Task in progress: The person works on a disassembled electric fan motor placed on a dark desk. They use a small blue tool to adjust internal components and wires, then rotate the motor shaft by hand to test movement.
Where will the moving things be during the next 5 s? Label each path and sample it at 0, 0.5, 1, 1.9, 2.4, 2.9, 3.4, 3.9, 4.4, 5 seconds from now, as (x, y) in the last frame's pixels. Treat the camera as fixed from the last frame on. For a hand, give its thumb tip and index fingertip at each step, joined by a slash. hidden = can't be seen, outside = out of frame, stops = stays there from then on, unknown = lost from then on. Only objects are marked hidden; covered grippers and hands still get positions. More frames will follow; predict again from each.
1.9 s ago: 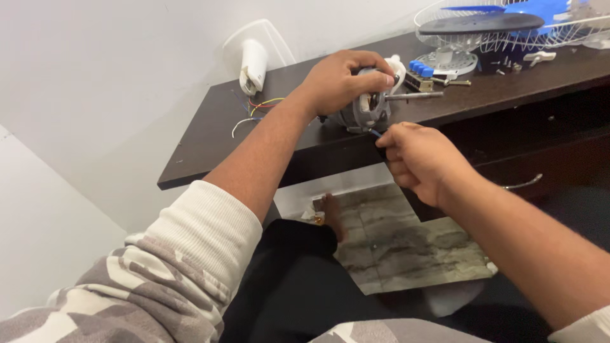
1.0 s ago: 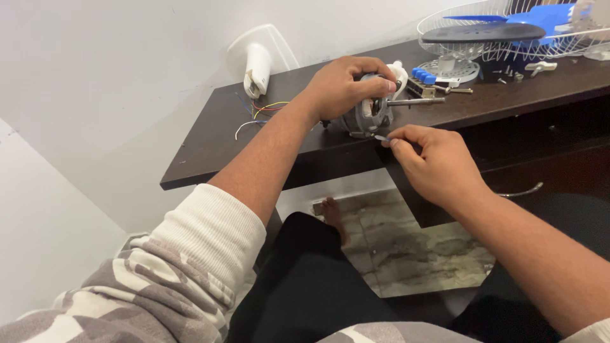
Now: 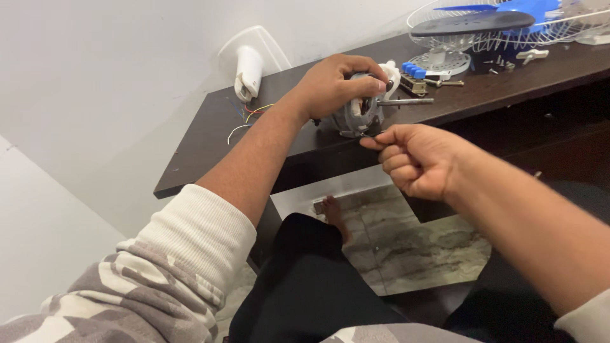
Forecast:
right hand: (378, 138)/(372, 140) (375, 138)/(378, 136) (378, 140)/(393, 140) (383, 141)/(393, 144) (372, 147)/(378, 145) (378, 136)/(391, 140) (373, 137)/(379, 148) (376, 138)/(384, 138) (387, 133)/(391, 153) (383, 138)/(377, 137)

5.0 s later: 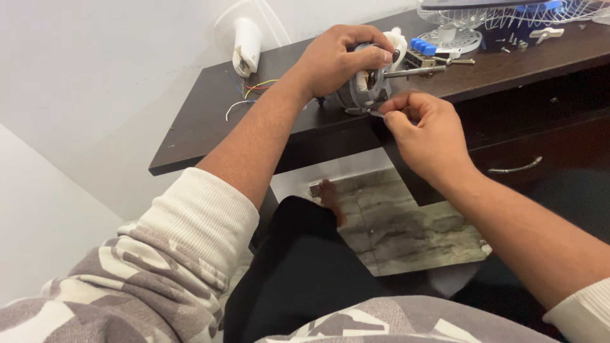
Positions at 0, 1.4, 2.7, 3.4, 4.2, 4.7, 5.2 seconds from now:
long metal bolt: (459, 61) (459, 61) (459, 61) (459, 61) (459, 61) (446, 75) (404, 46)
left hand: (384, 58)/(388, 52) (384, 18)/(397, 51) (333, 41)/(313, 36) (320, 50)/(310, 64) (373, 83)/(330, 50) (371, 79)/(333, 48) (361, 88)/(321, 53)
right hand: (390, 116)/(383, 114) (382, 110)/(386, 115) (492, 58)/(499, 57) (511, 56)/(504, 56) (462, 70)/(469, 65) (465, 75)/(476, 71) (449, 47)/(431, 35)

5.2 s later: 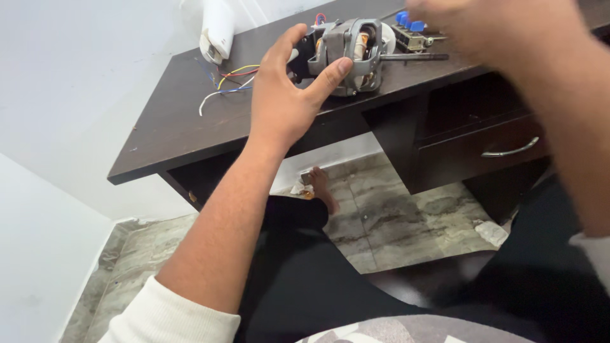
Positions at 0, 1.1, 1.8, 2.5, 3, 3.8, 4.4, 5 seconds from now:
long metal bolt: (394, 14) (357, 32) (352, 40) (359, 29) (363, 42) (368, 38) (360, 34) (362, 35)
left hand: (347, 68)/(300, 28) (341, 67)/(312, 41) (344, 71)/(314, 31) (348, 67)/(313, 25) (340, 63)/(313, 33) (341, 56)/(330, 22) (344, 59)/(330, 21) (348, 61)/(333, 20)
right hand: (445, 14)/(424, 1) (367, 32)/(374, 24) (365, 17)/(384, 36) (369, 26)/(400, 51) (382, 40)/(383, 33) (378, 8)/(396, 50) (382, 11)/(390, 39) (387, 20)/(399, 53)

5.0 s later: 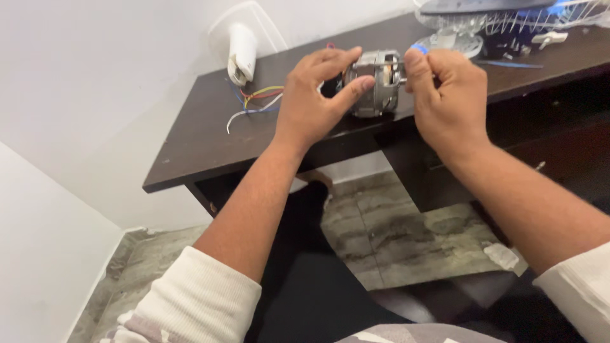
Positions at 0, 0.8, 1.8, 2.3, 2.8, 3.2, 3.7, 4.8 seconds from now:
long metal bolt: (388, 64) (375, 52) (381, 62) (385, 61) (391, 63) (385, 64) stops
right hand: (406, 51)/(415, 80) (390, 26)/(406, 57) (396, 59)/(408, 55) (401, 51)/(410, 61) (398, 71)/(406, 61) (395, 68)/(398, 64) (398, 52)/(404, 74) (403, 55)/(410, 61)

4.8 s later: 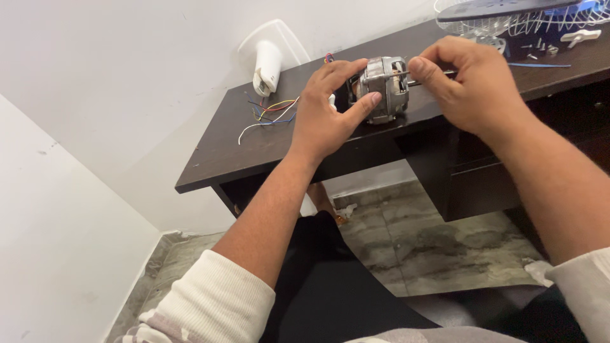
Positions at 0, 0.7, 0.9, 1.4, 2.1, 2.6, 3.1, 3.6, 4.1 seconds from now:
right hand: (414, 64)/(422, 69) (408, 63)/(419, 66) (413, 55)/(419, 79) (410, 64)/(420, 79) (407, 63)/(419, 77) (412, 58)/(421, 89) (403, 65)/(416, 82) (408, 85)/(409, 76) (411, 55)/(414, 79)

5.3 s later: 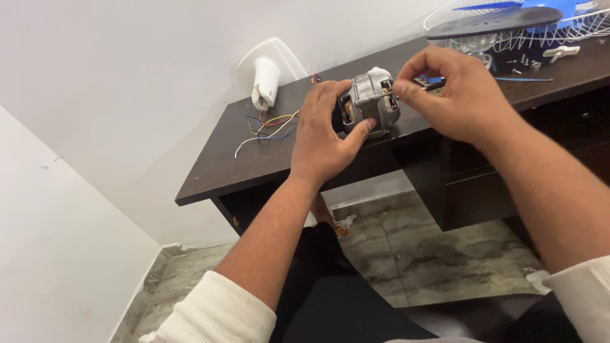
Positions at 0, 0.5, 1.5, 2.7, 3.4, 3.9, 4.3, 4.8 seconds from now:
left hand: (369, 125)/(349, 86) (368, 124)/(347, 86) (369, 125)/(346, 88) (370, 124)/(346, 86) (369, 126)/(345, 87) (366, 129)/(346, 82) (367, 135)/(345, 79) (383, 117)/(353, 74)
right hand: (398, 88)/(408, 83) (396, 86)/(407, 82) (391, 90)/(400, 83) (394, 90)/(404, 83) (392, 74)/(402, 90) (387, 76)/(400, 95) (400, 95)/(405, 93) (405, 99)/(411, 93)

